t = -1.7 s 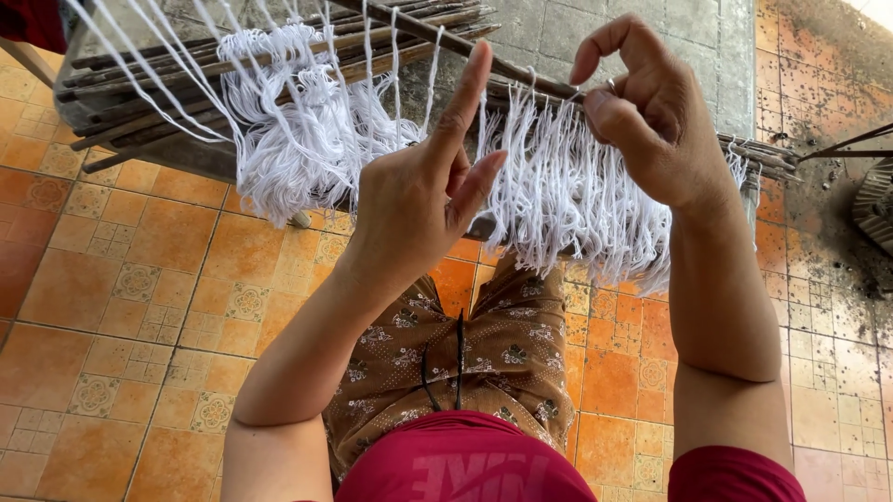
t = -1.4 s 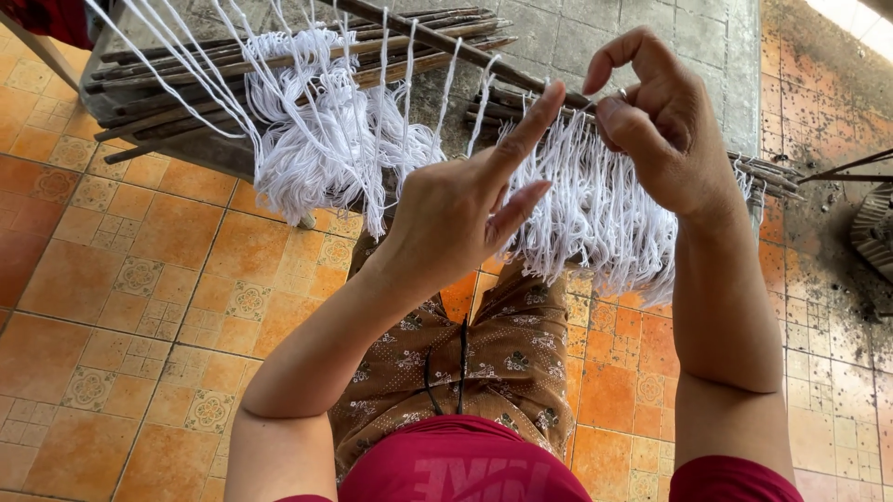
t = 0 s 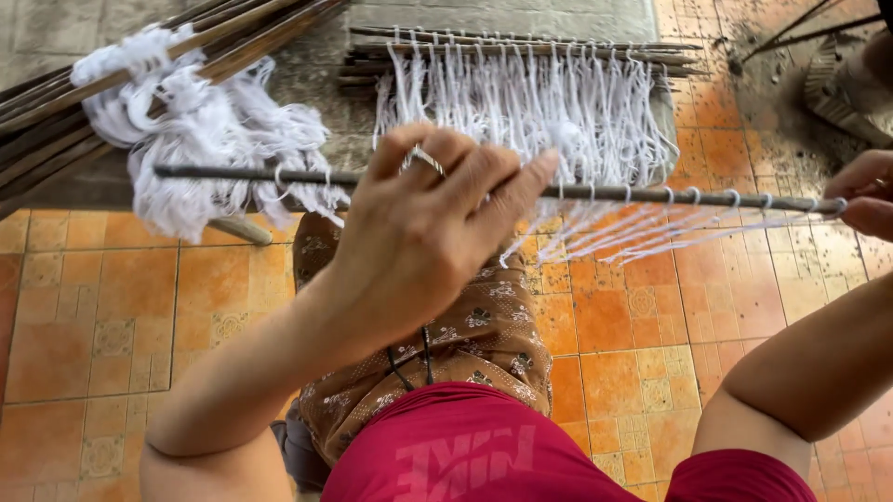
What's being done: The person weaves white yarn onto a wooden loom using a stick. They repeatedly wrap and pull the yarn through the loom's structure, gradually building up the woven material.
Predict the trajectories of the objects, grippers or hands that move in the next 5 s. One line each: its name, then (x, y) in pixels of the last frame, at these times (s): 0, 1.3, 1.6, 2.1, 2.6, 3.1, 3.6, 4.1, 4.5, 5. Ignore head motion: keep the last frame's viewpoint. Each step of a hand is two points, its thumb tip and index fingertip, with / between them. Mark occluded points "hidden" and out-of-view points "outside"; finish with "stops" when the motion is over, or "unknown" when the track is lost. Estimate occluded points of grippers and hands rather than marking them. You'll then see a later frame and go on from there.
dark wooden stick with white yarn loops: (502, 187) (530, 57) (521, 45) stops
light brown wooden stick with white yarn loops: (147, 64) (147, 64) (147, 64) (165, 80) outside (202, 102) (259, 84) (274, 99) (285, 103) (303, 105)
left hand: (528, 192)/(547, 150) (524, 73)/(511, 45) (413, 58)/(385, 19) (306, 146)/(307, 135) (182, 150)/(107, 130) (234, 119)/(203, 57) (436, 255)/(432, 187) (401, 164)/(416, 146) (411, 165)/(425, 172) (405, 162)/(402, 138)
right hand: (839, 210)/(825, 207) (524, 82)/(547, 48) (465, 46)/(487, 16) (244, 50)/(239, 35) outside (440, 122)/(425, 122) (424, 138)/(433, 127) (426, 152)/(437, 151) (447, 164)/(438, 150) (450, 154)/(451, 141)

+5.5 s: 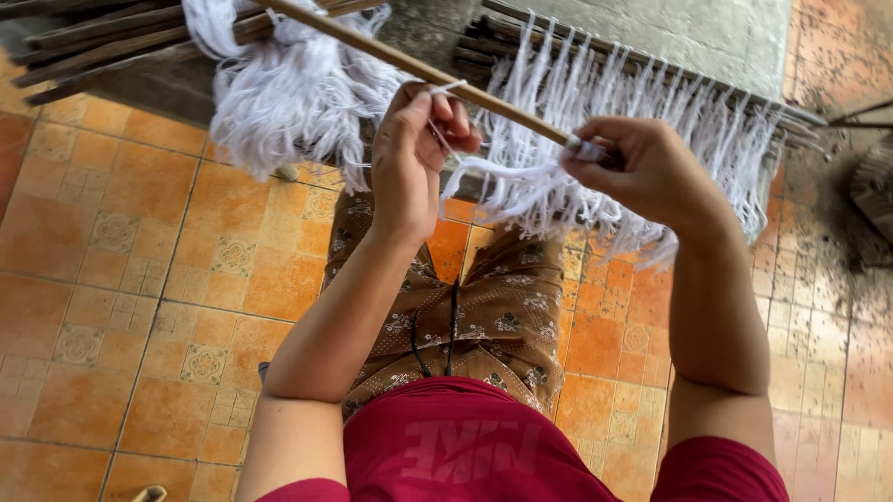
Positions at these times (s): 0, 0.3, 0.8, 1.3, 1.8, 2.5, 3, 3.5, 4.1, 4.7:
light brown wooden stick with white yarn loops: (419, 70) (410, 72) (418, 78) (416, 70) (414, 82) (446, 68) (416, 84) (393, 75) (423, 81) (529, 16)
left hand: (424, 106)/(446, 120) (289, 57)/(310, 62) (213, 56)/(197, 24) (534, 181)/(539, 176) (401, 113)/(417, 107) (414, 109)/(408, 97) (445, 120)/(388, 59) (332, 91)/(339, 59) (274, 67)/(266, 11) (320, 169)/(337, 147)
right hand: (570, 175)/(567, 171) (597, 188)/(589, 172) (600, 191)/(595, 180) (574, 170)/(566, 158) (574, 183)/(571, 176) (583, 166)/(585, 160) (571, 174)/(575, 172) (593, 182)/(587, 171) (611, 189)/(604, 173) (713, 157)/(703, 141)

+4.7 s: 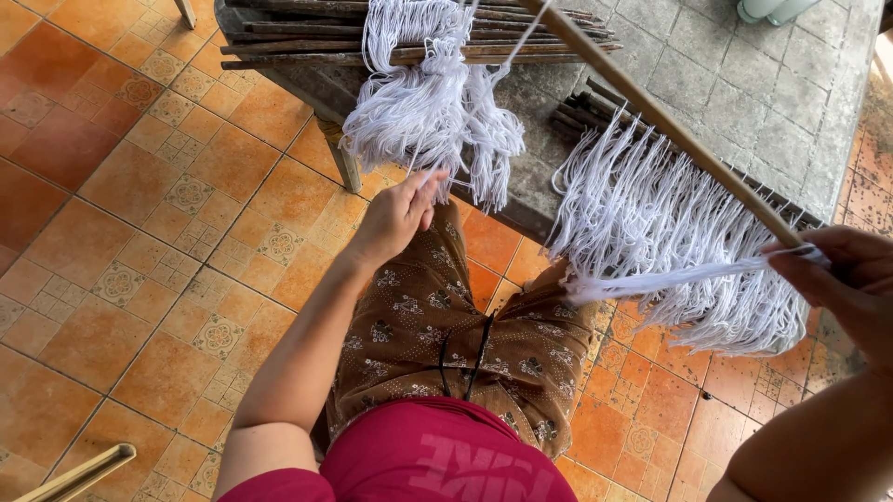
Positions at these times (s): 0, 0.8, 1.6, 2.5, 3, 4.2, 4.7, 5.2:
light brown wooden stick with white yarn loops: (649, 109) (612, 149) (582, 151) (543, 104) (535, 119) (531, 123) (567, 113) (529, 118)
left hand: (434, 185)/(446, 172) (408, 67)/(416, 79) (507, 153)/(488, 138) (611, 210)/(611, 212) (464, 100)/(471, 101) (450, 105)/(467, 97) (509, 223)/(523, 205) (620, 228)/(624, 216)
right hand: (777, 259)/(770, 244) (795, 302)/(780, 286) (764, 292)/(754, 274) (639, 214)/(646, 207) (645, 233)/(646, 223) (643, 236)/(645, 228) (657, 223)/(658, 214) (632, 223)/(640, 219)

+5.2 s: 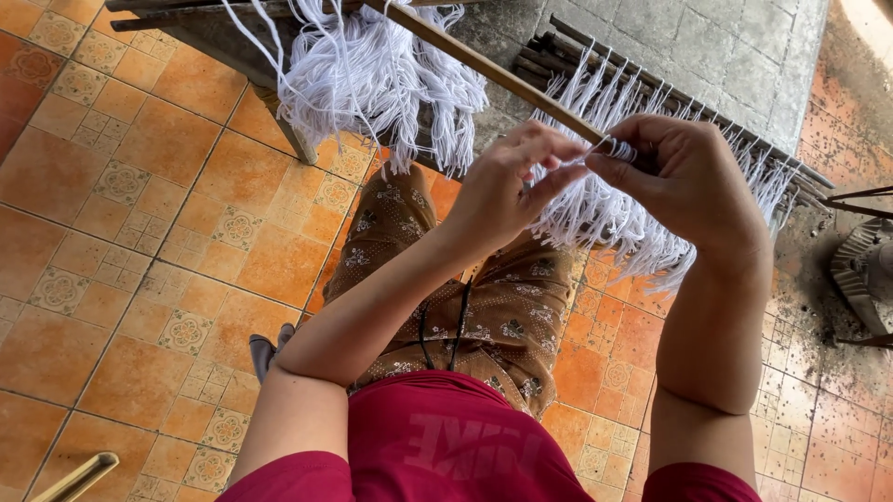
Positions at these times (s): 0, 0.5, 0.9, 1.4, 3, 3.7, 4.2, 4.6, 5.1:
light brown wooden stick with white yarn loops: (467, 56) (477, 66) (467, 62) (462, 75) (484, 55) (572, 14) (591, 29) (525, 38) (517, 43)
left hand: (576, 175)/(578, 161) (410, 73)/(434, 65) (570, 185)/(565, 147) (423, 84)/(447, 84) (445, 113)/(465, 79) (448, 197)/(449, 199) outside (612, 162)/(605, 155) (551, 136)/(558, 142)
right hand: (588, 168)/(596, 162) (596, 179)/(594, 169) (578, 174)/(587, 168) (578, 176)/(585, 175) (591, 168)/(594, 164) (653, 136)/(676, 116) (648, 131)/(666, 99) (632, 153)/(638, 129) (596, 159)/(597, 157)

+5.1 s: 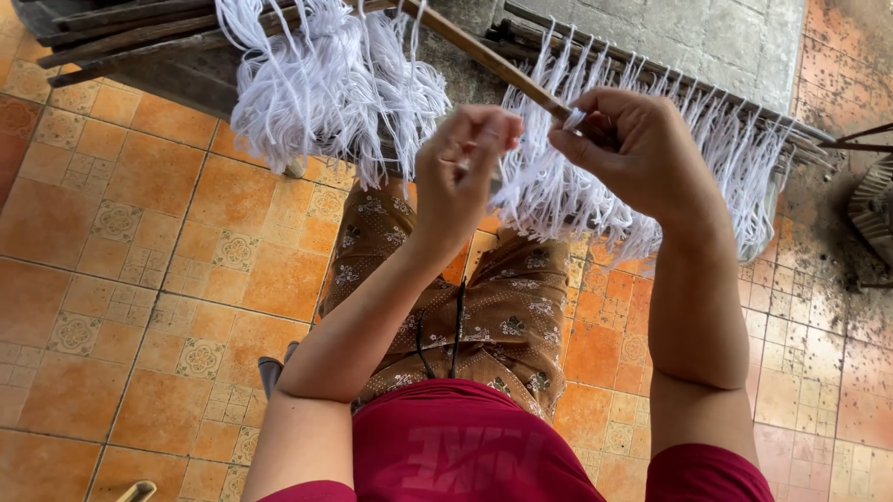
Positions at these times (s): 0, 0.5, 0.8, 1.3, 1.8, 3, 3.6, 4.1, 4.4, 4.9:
light brown wooden stick with white yarn loops: (453, 35) (451, 38) (425, 46) (449, 49) (426, 62) (453, 29) (453, 40) (436, 54) (440, 51) (430, 55)
left hand: (498, 130)/(508, 134) (429, 133)/(440, 120) (532, 157)/(532, 151) (515, 157)/(524, 151) (454, 128)/(458, 128) (546, 163)/(555, 163) (509, 144)/(520, 147) (471, 129)/(463, 109) (503, 151)/(531, 149) (455, 127)/(478, 119)
right hand: (554, 145)/(556, 142) (563, 144)/(573, 134) (550, 148)/(556, 134) (546, 157)/(547, 118) (553, 163)/(558, 155) (552, 143)/(562, 142) (554, 153)/(564, 151) (544, 163)/(558, 157) (545, 160)/(557, 156) (556, 157)/(559, 142)

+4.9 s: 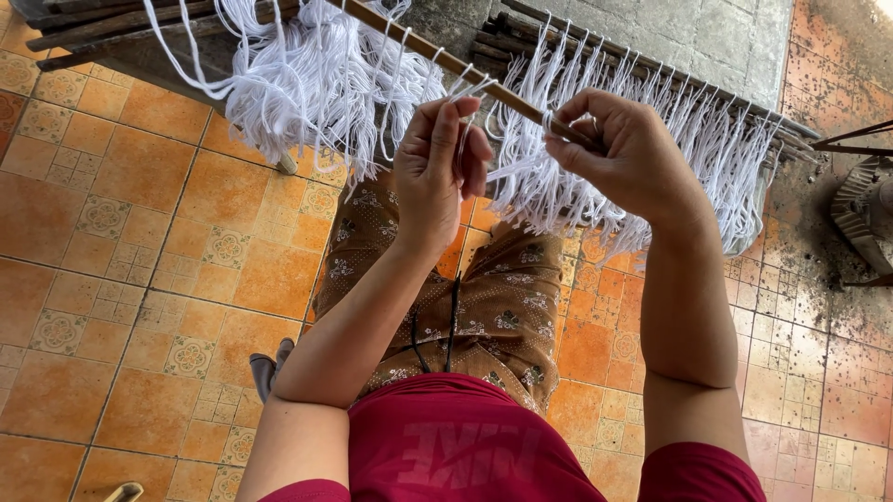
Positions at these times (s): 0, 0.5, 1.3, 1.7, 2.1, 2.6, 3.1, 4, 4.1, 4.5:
light brown wooden stick with white yarn loops: (426, 49) (416, 59) (531, 17) (463, 13) (467, 27) (463, 34) (463, 41) (492, 4) (495, 4) (464, 7)
left hand: (451, 121)/(473, 113) (477, 143)/(483, 138) (450, 269)/(430, 282) (560, 141)/(559, 139) (501, 99)/(529, 101) (542, 124)/(536, 140) (552, 151)/(549, 173) (501, 174)/(486, 178) (510, 145)/(494, 146) (503, 93)/(456, 14)
right hand: (549, 153)/(553, 138) (550, 155)/(563, 139) (619, 98)/(626, 76) (569, 115)/(579, 89) (573, 119)/(587, 120) (592, 129)/(596, 138) (576, 124)/(597, 147) (627, 77)/(653, 116) (640, 74)/(650, 112) (658, 77)/(644, 82)

